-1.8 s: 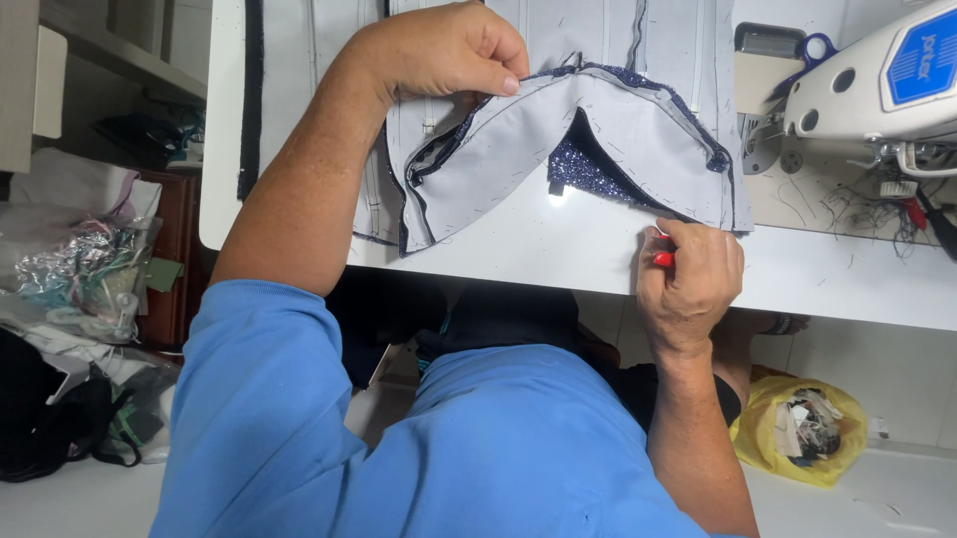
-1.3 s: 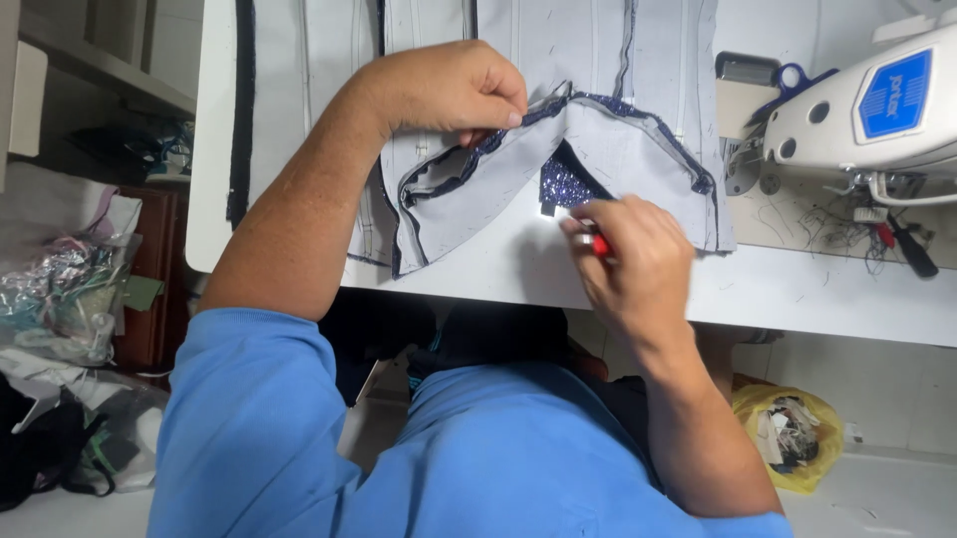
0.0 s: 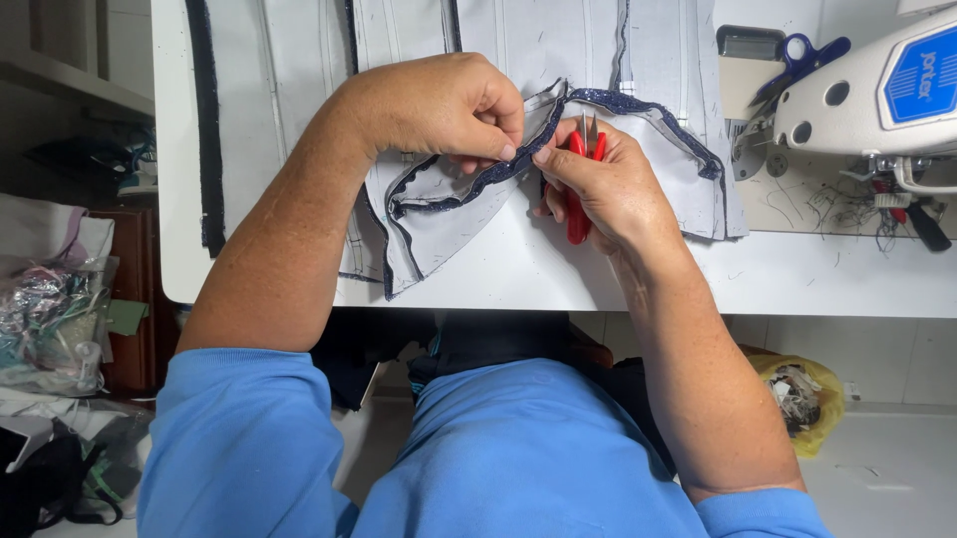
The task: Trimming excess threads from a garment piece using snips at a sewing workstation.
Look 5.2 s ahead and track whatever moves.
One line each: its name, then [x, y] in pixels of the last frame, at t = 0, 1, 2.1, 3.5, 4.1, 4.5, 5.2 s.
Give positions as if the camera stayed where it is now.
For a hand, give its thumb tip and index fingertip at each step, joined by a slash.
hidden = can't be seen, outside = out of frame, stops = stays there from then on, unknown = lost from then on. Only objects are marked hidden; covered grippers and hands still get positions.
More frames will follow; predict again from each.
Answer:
red thread snips: [580, 172] [580, 175] [584, 168] [571, 181] [594, 179] [588, 192] [650, 156]
left hand: [506, 151]/[501, 165] [501, 148]/[493, 164] [526, 131]/[511, 144] [522, 129]/[516, 148] [521, 139]/[519, 152] [516, 141]/[518, 157] [515, 147]/[513, 159]
right hand: [534, 153]/[549, 154] [532, 160]/[553, 158] [540, 140]/[557, 155] [523, 161]/[545, 179] [599, 145]/[594, 107] [595, 161]/[584, 118] [622, 125]/[616, 117]

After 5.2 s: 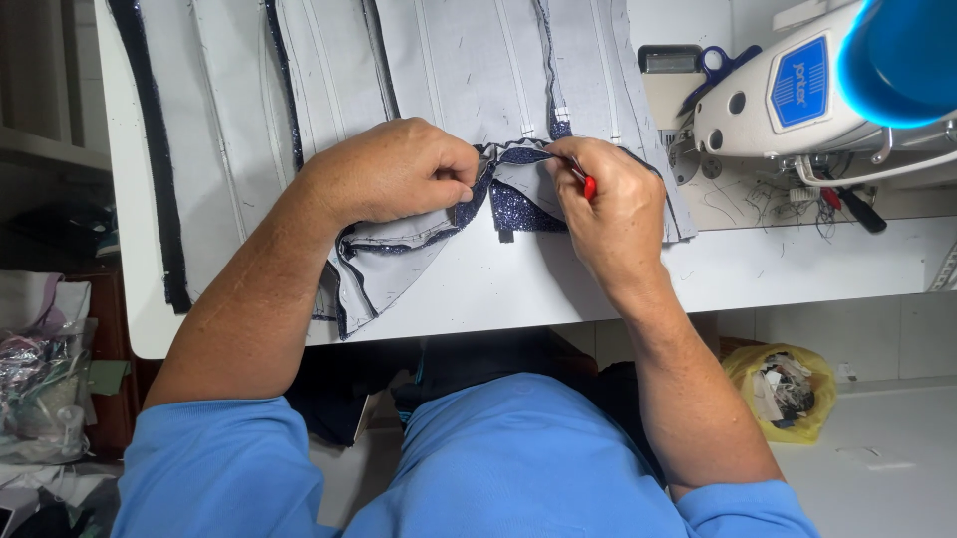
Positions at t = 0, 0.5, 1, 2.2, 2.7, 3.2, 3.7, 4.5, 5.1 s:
grey corset piece with navy sequin trim: [414, 129] [413, 131] [406, 153] [413, 114] [421, 96] [424, 97] [415, 105] [414, 73] [414, 67]
red thread snips: [586, 184] [588, 196] [582, 254] [505, 152] [529, 116] [554, 109] [545, 137] [539, 183] [553, 183]
left hand: [460, 190]/[461, 201] [460, 189]/[462, 202] [457, 156]/[452, 163] [465, 182]/[428, 185] [448, 155]/[428, 164] [435, 155]/[444, 158] [435, 153]/[446, 160] [443, 169]/[449, 162] [434, 166]/[438, 161]
right hand: [557, 158]/[549, 152] [556, 160]/[551, 148] [551, 249]/[550, 245] [487, 158]/[483, 155] [511, 120]/[509, 112] [519, 113]/[517, 123] [517, 138]/[517, 106] [540, 205]/[533, 175] [535, 186]/[534, 175]

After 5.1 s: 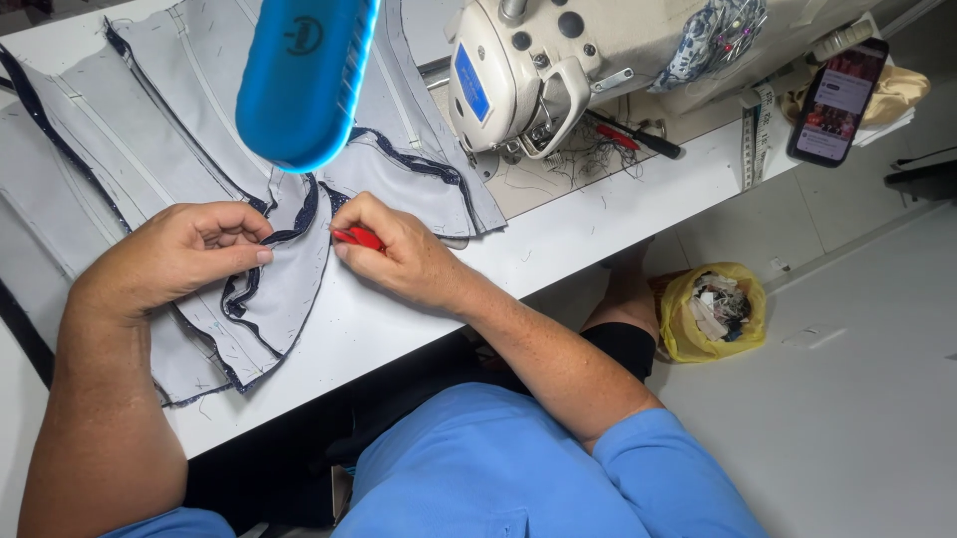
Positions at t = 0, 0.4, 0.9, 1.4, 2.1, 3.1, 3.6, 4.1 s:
grey corset piece with navy sequin trim: [209, 182] [209, 187] [255, 218] [239, 239] [235, 241] [248, 233] stops
red thread snips: [359, 238] [357, 238] [332, 258] [319, 259] [322, 268] stops
left hand: [269, 256]/[275, 250] [266, 251]/[282, 242] [294, 254]/[304, 252] [286, 258]/[285, 276] [271, 258]/[273, 274] [289, 245]/[295, 258] stops
right hand: [341, 247]/[339, 237] [331, 252]/[327, 234] [315, 270]/[316, 252] [305, 271]/[296, 256] [317, 284]/[324, 278] [307, 284]/[313, 278] [312, 277]/[319, 273] [315, 282]/[320, 278]

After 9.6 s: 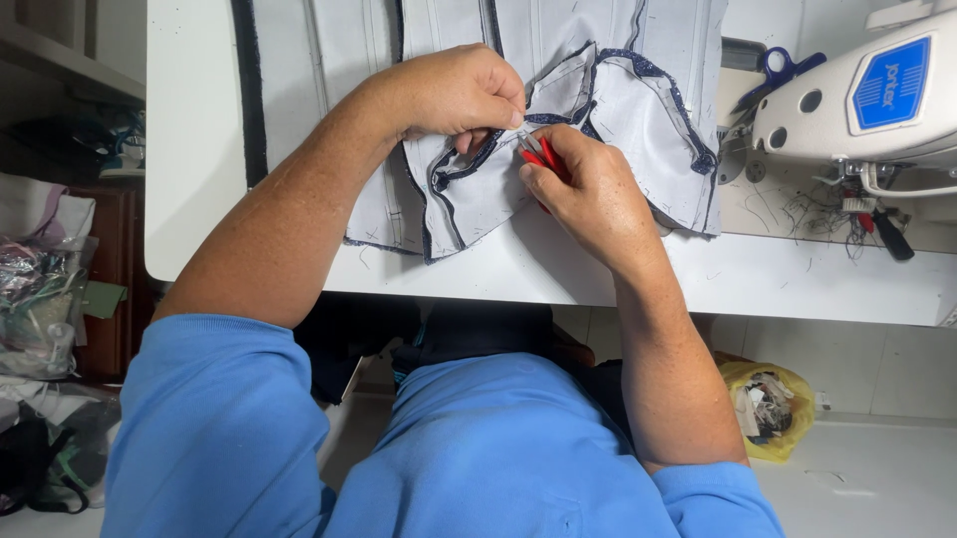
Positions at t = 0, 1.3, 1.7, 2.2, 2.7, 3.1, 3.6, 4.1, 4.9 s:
grey corset piece with navy sequin trim: [480, 82] [479, 82] [480, 82] [480, 84] [479, 83] [478, 83] [480, 82] [479, 80] [482, 55]
left hand: [514, 121]/[509, 138] [513, 120]/[507, 137] [512, 121]/[507, 138] [515, 121]/[507, 138] [513, 122]/[507, 139] [511, 123]/[506, 139] [513, 122]/[507, 139] [513, 118]/[506, 138] [501, 159]/[498, 128]
right hand: [533, 170]/[536, 174] [530, 170]/[534, 171] [530, 167]/[538, 172] [532, 170]/[532, 168] [532, 170]/[529, 169] [530, 168]/[531, 171] [530, 168]/[528, 169] [535, 165]/[534, 166] [527, 139]/[525, 132]

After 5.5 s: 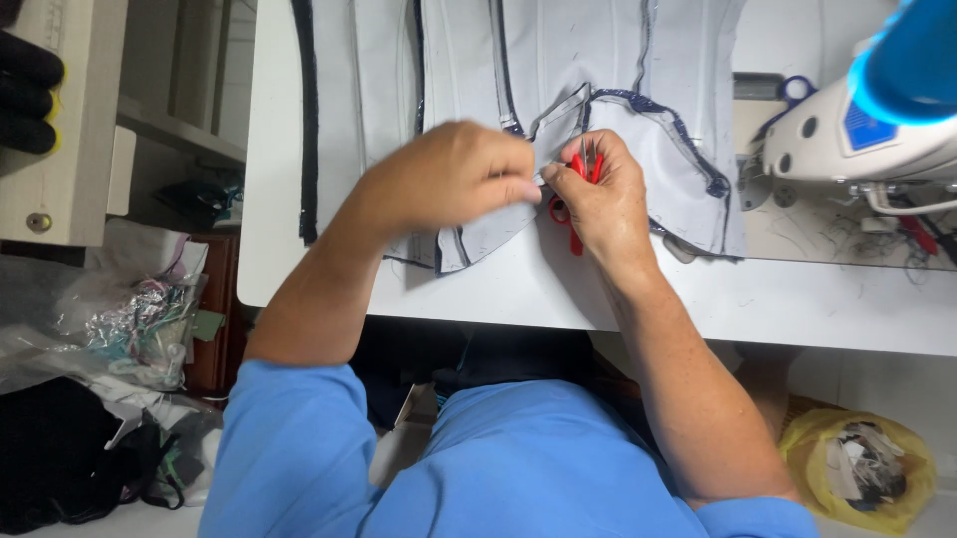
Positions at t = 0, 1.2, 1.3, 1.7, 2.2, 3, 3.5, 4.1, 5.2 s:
grey corset piece with navy sequin trim: [516, 108] [525, 202] [521, 203] [502, 219] [493, 221] [491, 222] [485, 227] [477, 219] [478, 218]
red thread snips: [579, 188] [616, 274] [608, 278] [587, 281] [588, 281] [582, 250] [592, 278] [557, 282] [544, 292]
left hand: [530, 185]/[516, 199] [511, 280]/[501, 247] [507, 285]/[520, 273] [505, 273]/[534, 294] [523, 282]/[537, 303] [518, 275]/[541, 296] [532, 274]/[551, 281] [521, 270]/[533, 283] [515, 277]/[524, 290]
right hand: [543, 173]/[559, 161] [581, 248]/[607, 242] [573, 250]/[598, 244] [552, 263]/[577, 250] [552, 263]/[574, 252] [547, 249]/[549, 228] [570, 292]/[580, 255] [543, 299]/[535, 257] [533, 310]/[537, 280]

